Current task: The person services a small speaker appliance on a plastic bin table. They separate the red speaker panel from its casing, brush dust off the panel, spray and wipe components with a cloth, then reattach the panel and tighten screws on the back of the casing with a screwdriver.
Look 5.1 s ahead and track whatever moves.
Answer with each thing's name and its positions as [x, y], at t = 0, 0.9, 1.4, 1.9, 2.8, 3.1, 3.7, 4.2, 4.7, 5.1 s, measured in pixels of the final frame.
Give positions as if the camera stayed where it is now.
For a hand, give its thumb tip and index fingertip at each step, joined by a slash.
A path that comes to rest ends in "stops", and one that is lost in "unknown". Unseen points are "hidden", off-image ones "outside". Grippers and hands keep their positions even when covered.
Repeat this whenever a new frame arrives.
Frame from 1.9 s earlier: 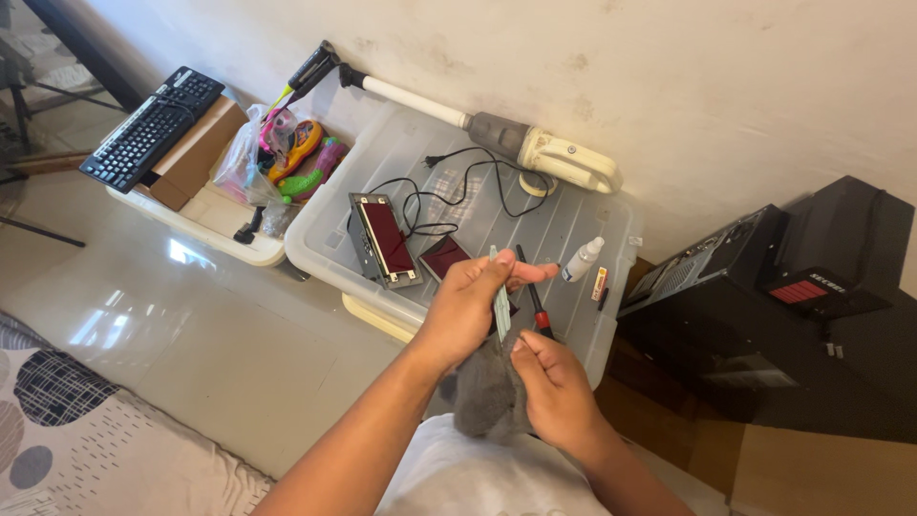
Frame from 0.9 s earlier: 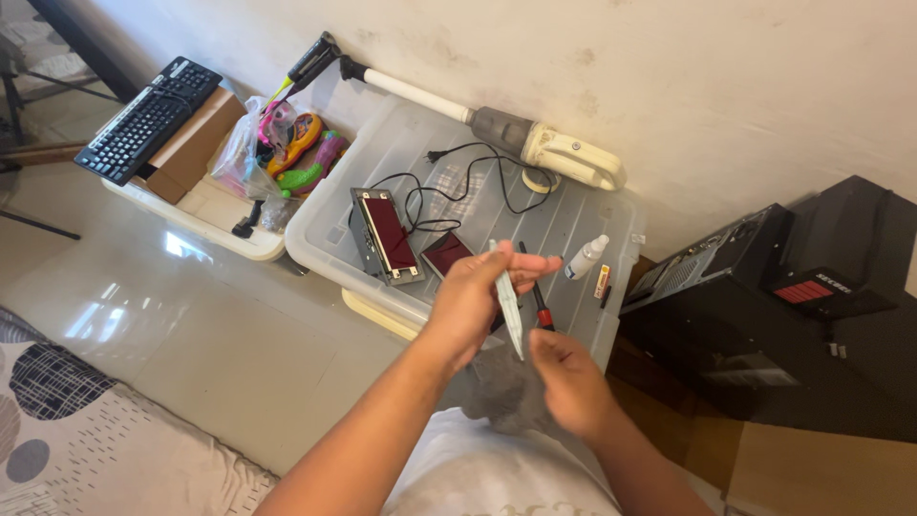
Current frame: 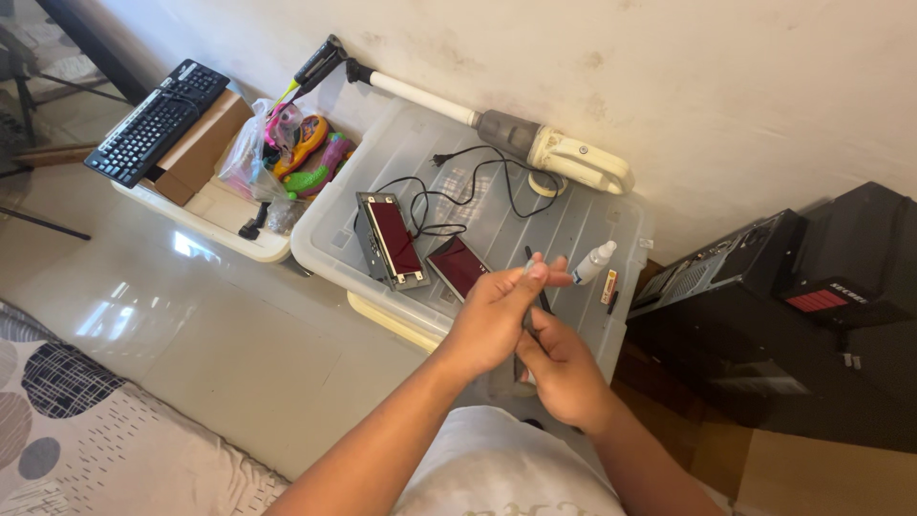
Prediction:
slim silver oval plastic strip: hidden [576, 273] [570, 274] [564, 279] [566, 304] [562, 308] [551, 318] [523, 296] [536, 311] [535, 311]
dark grey cloth: [513, 370] [536, 304] [535, 299] [541, 302] [547, 301] [546, 303] [539, 308] [559, 324] [539, 330] [536, 330]
left hand: [535, 265]/[564, 277] [527, 313]/[514, 303] [544, 333]/[529, 325] [545, 325]/[537, 328] [558, 355]/[549, 364] [555, 355]/[547, 365] [552, 362]/[540, 375] [516, 350]/[509, 368] [527, 364]/[517, 381] [526, 368]/[513, 382]
right hand: [517, 339]/[502, 331] [574, 296]/[559, 278] [569, 300]/[557, 281] [570, 295]/[554, 280] [577, 287]/[559, 280] [574, 288]/[562, 281] [565, 276]/[559, 307] [597, 289]/[582, 279] [546, 296]/[531, 297] [542, 307]/[529, 293]

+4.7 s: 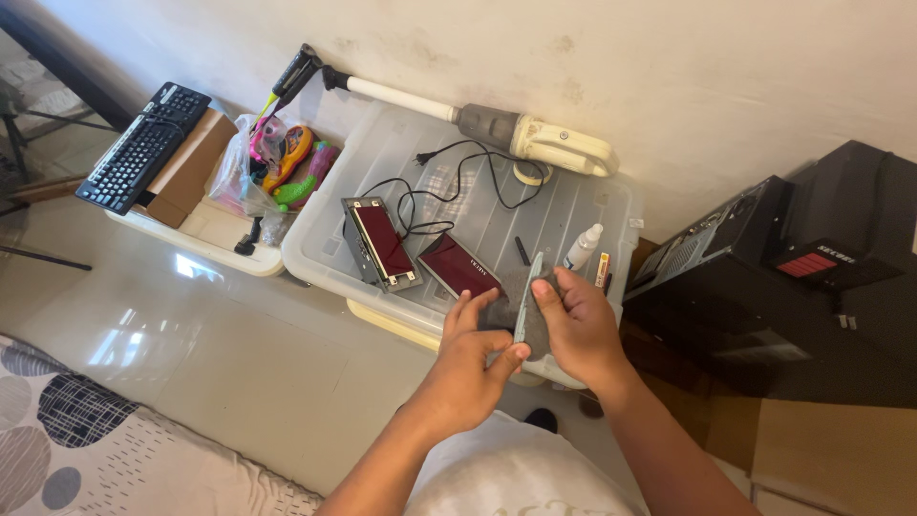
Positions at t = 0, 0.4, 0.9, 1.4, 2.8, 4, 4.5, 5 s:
slim silver oval plastic strip: [527, 300] [527, 300] [524, 299] [531, 305] [545, 327] [489, 266] [494, 277] [499, 280]
dark grey cloth: [533, 318] [530, 318] [527, 318] [529, 311] [527, 321] [510, 195] stops
left hand: [522, 354]/[515, 371] [522, 357]/[511, 372] [522, 353]/[510, 370] [524, 356]/[510, 374] [539, 374]/[516, 394] [487, 301]/[486, 333] [401, 263]/[354, 249] [406, 254]/[354, 232]
right hand: [537, 284]/[523, 287] [534, 295]/[520, 283] [529, 305]/[518, 294] [543, 302]/[532, 290] [568, 278]/[545, 295] [499, 263]/[480, 267] [498, 265]/[484, 269] [502, 269]/[489, 273]

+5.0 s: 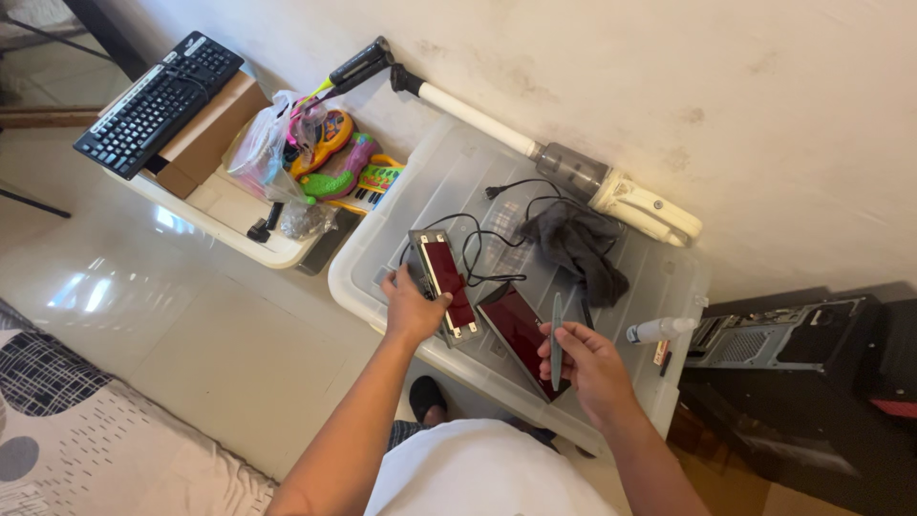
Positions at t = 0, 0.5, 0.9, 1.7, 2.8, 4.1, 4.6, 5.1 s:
slim silver oval plastic strip: [556, 341] [556, 339] [548, 319] hidden [558, 344] [585, 284] [564, 316] [554, 318]
grey appliance casing with power cord: [441, 284] [442, 285] [456, 291] [504, 287] [547, 386] [523, 336] [519, 326] [521, 324]
left hand: [453, 290]/[398, 254] [440, 290]/[405, 264] [428, 300]/[431, 271] [481, 308]/[478, 267] [503, 358]/[486, 330] [522, 344]/[508, 317] [526, 330]/[498, 307] [527, 329]/[495, 301]
right hand: [562, 331]/[544, 330] [560, 328]/[543, 331] [548, 321]/[536, 324] [539, 310]/[511, 291] [576, 407]/[522, 351] [596, 292]/[577, 293] [582, 315]/[546, 307] [566, 326]/[550, 316]

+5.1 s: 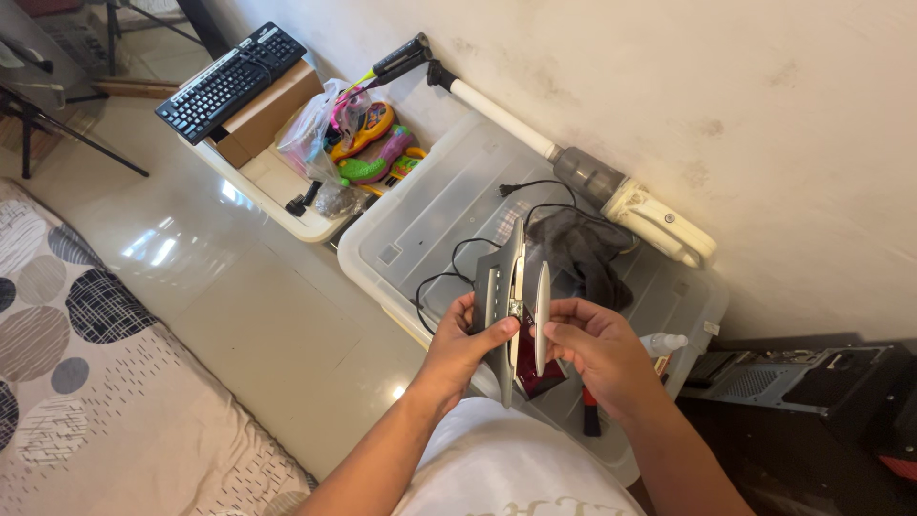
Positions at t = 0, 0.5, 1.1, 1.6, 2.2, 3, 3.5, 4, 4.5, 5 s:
slim silver oval plastic strip: [542, 317] [531, 318] [531, 317] [528, 318] [516, 316] [516, 314] [503, 303] [469, 285] stops
grey appliance casing with power cord: [500, 312] [505, 309] [508, 310] [504, 310] [496, 309] [498, 307] [488, 302] [457, 287] stops
dark red front panel with silver trim: [533, 358] [533, 358] [533, 358] [533, 358] [533, 358] [533, 358] [533, 358] [515, 316] [525, 321] [550, 312]
left hand: [512, 323]/[491, 294] [519, 325]/[492, 295] [521, 328]/[494, 293] [523, 332]/[489, 294] [513, 333]/[484, 294] [514, 329]/[489, 294] [501, 320]/[480, 290] [469, 304]/[449, 282] stops
right hand: [552, 326]/[538, 315] [540, 331]/[537, 314] [541, 328]/[541, 310] [537, 331]/[540, 312] [531, 320]/[527, 307] [531, 317]/[527, 304] [549, 303]/[547, 300] [509, 363]/[529, 305] [523, 328]/[530, 315] [563, 312]/[558, 304]

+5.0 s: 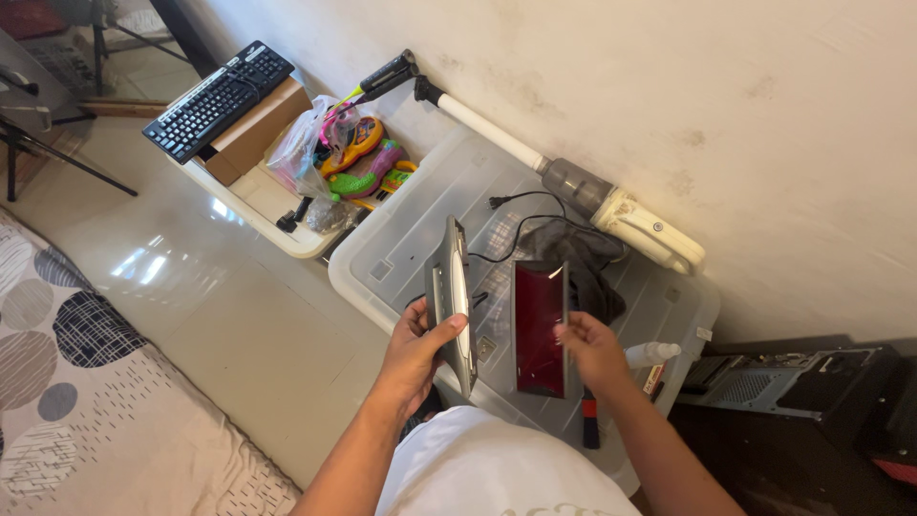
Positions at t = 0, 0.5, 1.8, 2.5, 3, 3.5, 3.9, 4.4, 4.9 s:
slim silver oval plastic strip: [458, 297] [489, 313] [515, 319] stops
grey appliance casing with power cord: [449, 301] [473, 311] [494, 315] stops
dark red front panel with silver trim: [540, 330] [568, 317] [522, 321] stops
left hand: [460, 319]/[443, 298] [490, 330]/[468, 308] [510, 337]/[480, 308] [515, 341]/[481, 308] stops
right hand: [557, 322]/[552, 314] [591, 296]/[534, 296] [521, 320]/[518, 290] [525, 323]/[520, 293] [529, 317]/[520, 292] [526, 321]/[525, 292] stops

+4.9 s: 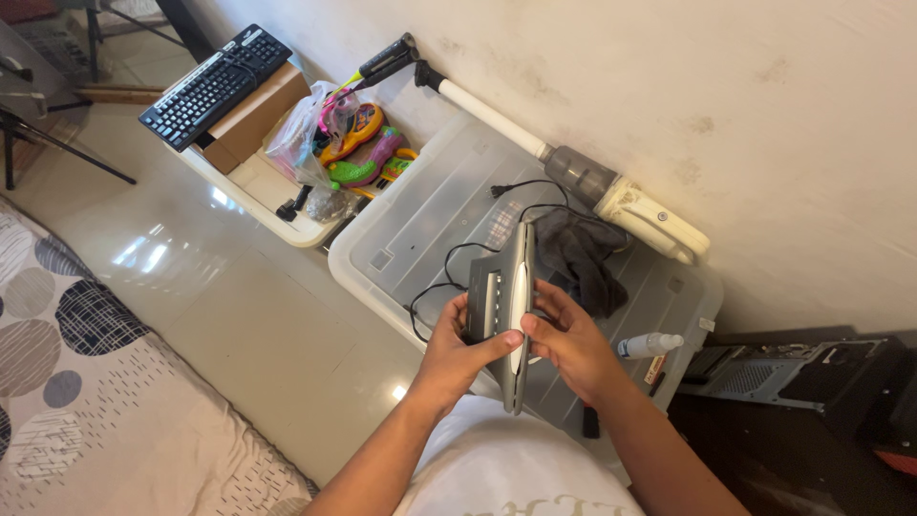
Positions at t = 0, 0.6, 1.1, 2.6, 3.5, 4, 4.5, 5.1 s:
grey appliance casing with power cord: [497, 310] [502, 311] [504, 312] [521, 315] [501, 286] [484, 289] [474, 280] [510, 292]
dark red front panel with silver trim: [526, 317] [529, 320] [527, 321] [521, 315] [455, 258] [441, 288] [425, 290] hidden
left hand: [516, 335]/[484, 296] [517, 340]/[485, 295] [524, 343]/[475, 280] [505, 315]/[522, 313] [507, 314]/[494, 272] [514, 312]/[467, 248] [502, 302]/[445, 245] [537, 360]/[474, 275]
right hand: [528, 315]/[522, 284] [529, 317]/[525, 282] [531, 315]/[520, 290] [535, 312]/[534, 290] [502, 329]/[536, 263] [506, 324]/[528, 265] [514, 328]/[559, 254] [546, 269]/[515, 267]

